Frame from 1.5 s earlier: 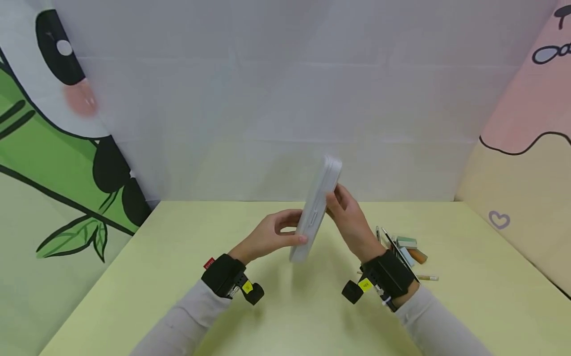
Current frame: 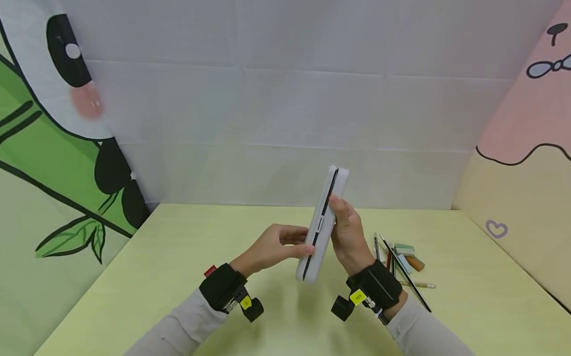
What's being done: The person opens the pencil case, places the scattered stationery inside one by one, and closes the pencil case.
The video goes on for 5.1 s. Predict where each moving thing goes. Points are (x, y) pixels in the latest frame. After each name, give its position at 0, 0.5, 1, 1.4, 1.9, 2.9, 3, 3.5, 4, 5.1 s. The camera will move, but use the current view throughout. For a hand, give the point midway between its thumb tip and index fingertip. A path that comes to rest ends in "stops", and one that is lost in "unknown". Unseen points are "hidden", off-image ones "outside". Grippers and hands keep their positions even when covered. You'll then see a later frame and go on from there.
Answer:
white plastic pencil case: (322, 224) (320, 219) (316, 216) (315, 215) (313, 215) (312, 219) (311, 220) (314, 220) (326, 211) (313, 234)
left hand: (307, 239) (297, 229) (286, 226) (276, 213) (268, 205) (263, 202) (263, 202) (261, 201) (279, 219) (256, 225)
right hand: (319, 198) (327, 189) (335, 186) (343, 185) (346, 185) (348, 191) (348, 190) (351, 193) (366, 193) (349, 200)

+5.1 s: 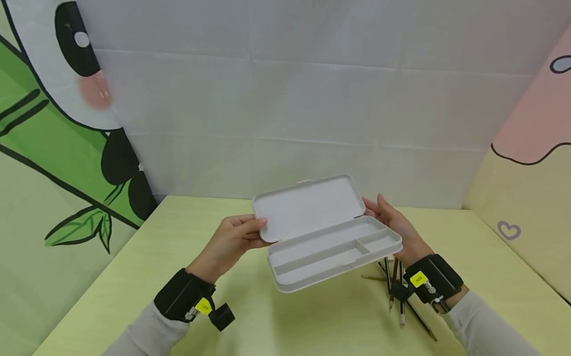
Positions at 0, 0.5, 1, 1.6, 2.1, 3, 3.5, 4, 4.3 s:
white plastic pencil case: (321, 231) (322, 263) (315, 250) (310, 241) (305, 236) (304, 240) stops
right hand: (359, 198) (357, 198) (353, 211) (344, 213) (335, 212) (330, 217) (329, 222) (336, 223) unknown

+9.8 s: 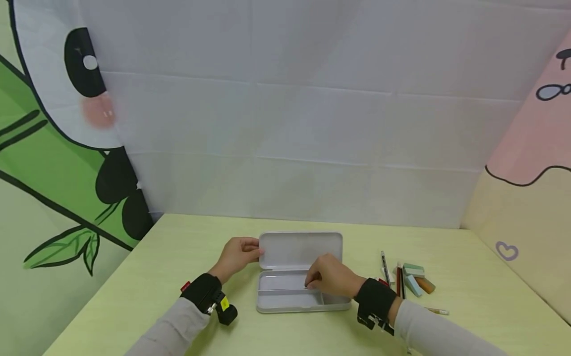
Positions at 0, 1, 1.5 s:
right hand: (299, 286) (339, 276) unknown

